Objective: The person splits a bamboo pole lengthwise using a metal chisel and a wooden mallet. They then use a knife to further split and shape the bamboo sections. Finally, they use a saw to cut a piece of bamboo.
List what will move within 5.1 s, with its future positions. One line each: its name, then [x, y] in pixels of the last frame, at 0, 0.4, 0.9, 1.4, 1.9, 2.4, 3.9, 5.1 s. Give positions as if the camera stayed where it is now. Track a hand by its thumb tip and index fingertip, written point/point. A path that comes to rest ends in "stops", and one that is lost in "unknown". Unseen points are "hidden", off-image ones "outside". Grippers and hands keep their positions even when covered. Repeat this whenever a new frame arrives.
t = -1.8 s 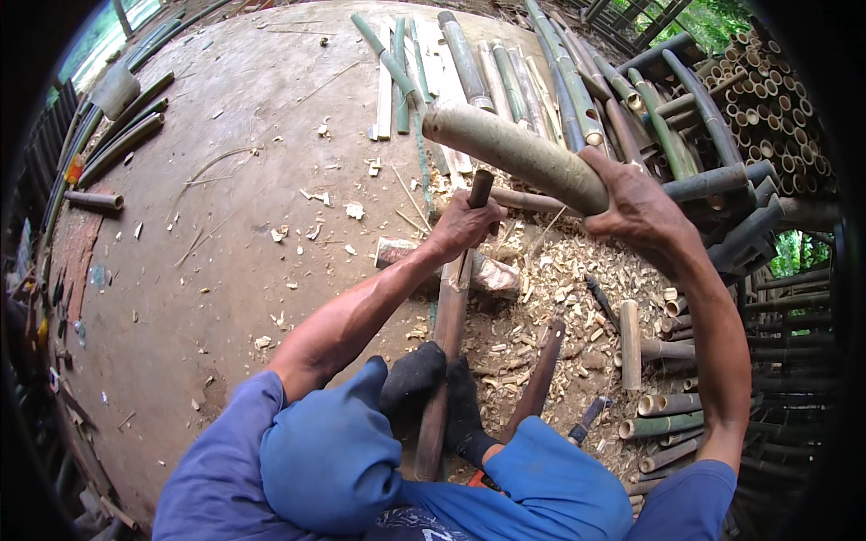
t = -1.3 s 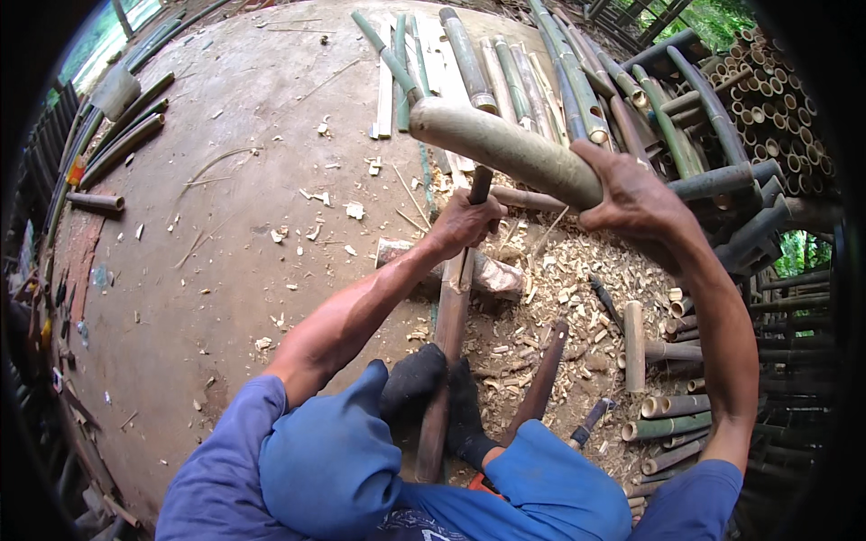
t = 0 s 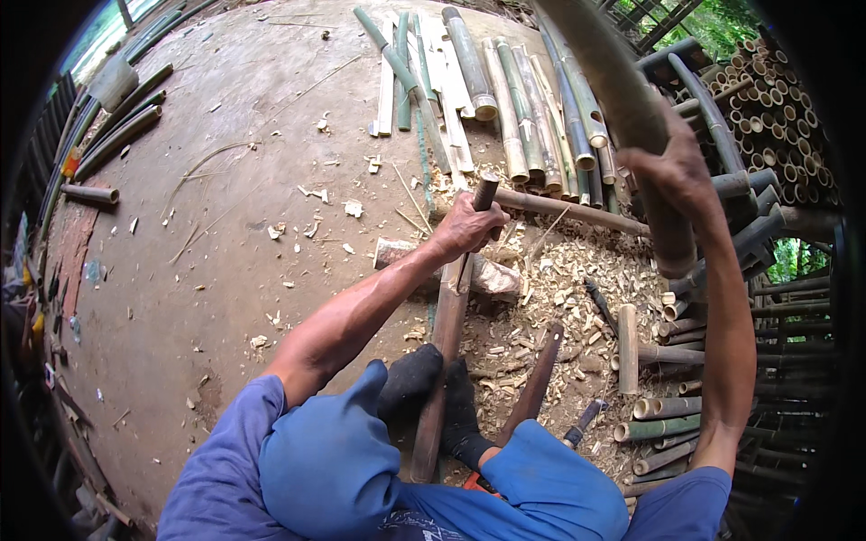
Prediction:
thick green bamboo mallet: [628, 111] [577, 180] [613, 312] [612, 320] [611, 318] [609, 320] [604, 226] [644, 267]
metal chisel with dark handle: [476, 226] [477, 227] [455, 171] [524, 246] [522, 251] [522, 251] [506, 241] [529, 282]
left hand: [508, 214]/[493, 226] [506, 215]/[498, 227] [494, 153]/[478, 163] [575, 251]/[552, 260] [577, 260]/[549, 266] [580, 260]/[546, 264] [550, 242]/[529, 250] [557, 287]/[536, 292]
right hand: [622, 154]/[632, 109] [601, 235]/[603, 182] [583, 348]/[603, 320] [580, 353]/[591, 333] [581, 351]/[588, 334] [579, 353]/[588, 330] [606, 284]/[615, 234] [626, 306]/[646, 271]

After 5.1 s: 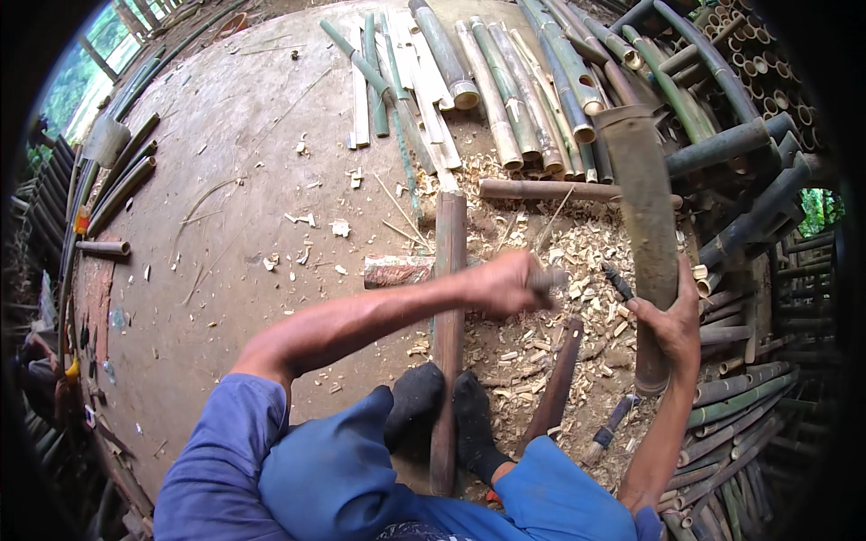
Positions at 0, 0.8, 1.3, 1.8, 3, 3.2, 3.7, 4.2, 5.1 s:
thick green bamboo mallet: [654, 250] [640, 281] [682, 257] [671, 208] [637, 286] [627, 288] [618, 286] [675, 265] [633, 257]
metal chisel with dark handle: [521, 284] [496, 203] [505, 211] [502, 208] [519, 251] [503, 274] [496, 278] [495, 284] [492, 253]
left hand: [554, 286]/[532, 294] [549, 197]/[531, 209] [557, 212]/[534, 220] [550, 209]/[533, 220] [570, 253]/[549, 260] [554, 271]/[530, 284] [544, 278]/[519, 289] [540, 289]/[514, 297] [532, 253]/[510, 260]
right hand: [636, 301]/[658, 254] [618, 320]/[637, 292] [658, 292]/[680, 257] [646, 255]/[674, 206] [612, 323]/[633, 286] [600, 330]/[624, 290] [591, 332]/[618, 289] [640, 315]/[671, 268] [611, 337]/[651, 255]

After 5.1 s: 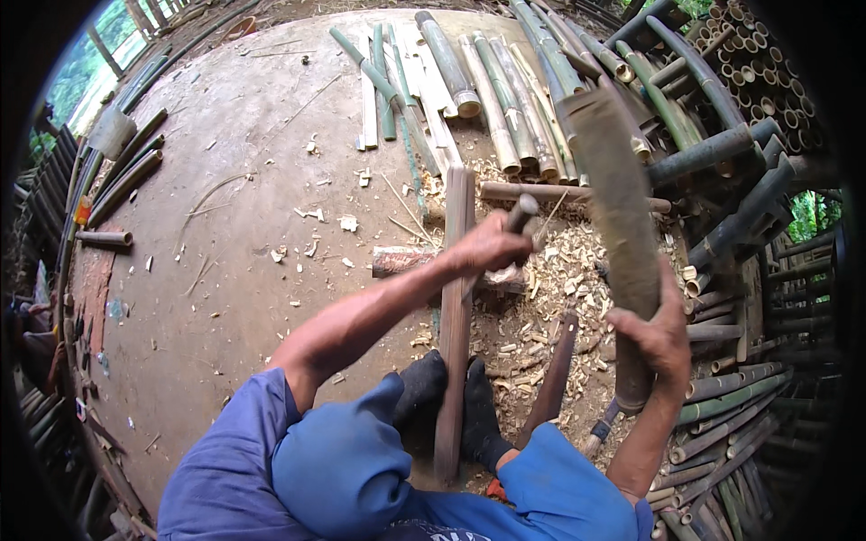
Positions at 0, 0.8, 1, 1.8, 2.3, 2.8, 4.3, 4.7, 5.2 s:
thick green bamboo mallet: [629, 243] [623, 212] [636, 229] [640, 271] [632, 265] [630, 256] [584, 222] [595, 252] [589, 251]
metal chisel with dark handle: [501, 245] [522, 197] [529, 224] [388, 217] [394, 212] [411, 207] [400, 217] [385, 247] [399, 269]
brown bamboo pole section: [456, 318] [456, 276] stops
left hand: [538, 245]/[517, 251] [550, 202]/[545, 204] [555, 221]/[545, 233] [365, 172]/[386, 186] [374, 167]/[394, 184] [411, 162]/[418, 180] [396, 176]/[398, 191] [375, 207]/[388, 230] [391, 227]/[400, 250]
right hand: [613, 315]/[646, 244] [611, 250]/[630, 205] [621, 269]/[638, 233] [616, 312]/[641, 272] [610, 307]/[637, 269] [610, 302]/[637, 255] [567, 267]/[590, 219] [576, 289]/[597, 254] [571, 295]/[594, 255]

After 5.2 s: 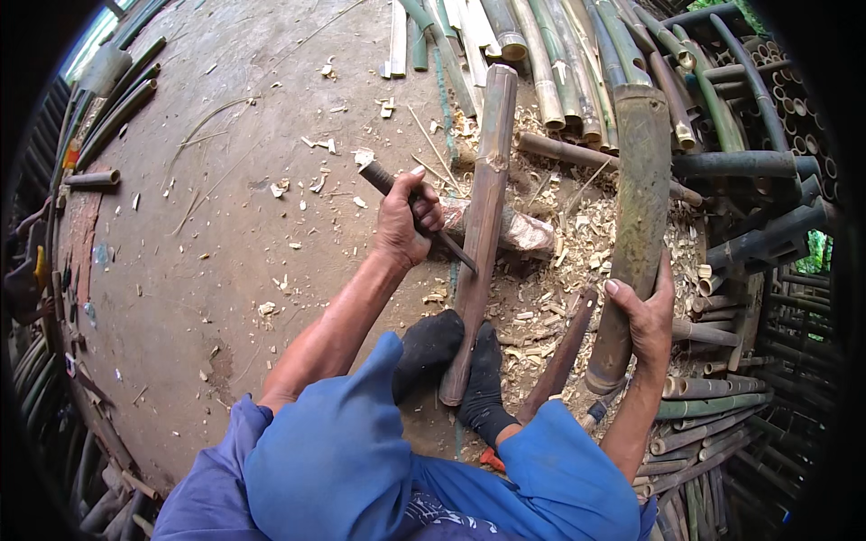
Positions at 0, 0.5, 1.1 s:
thick green bamboo mallet: [639, 237] [625, 103] [718, 174]
metal chisel with dark handle: [419, 216] [483, 209] [421, 216]
left hand: [415, 166]/[423, 194] [521, 184]/[511, 214] [421, 171]/[420, 194]
right hand: [615, 281]/[639, 241] [610, 206]/[633, 120] [671, 271]/[715, 195]

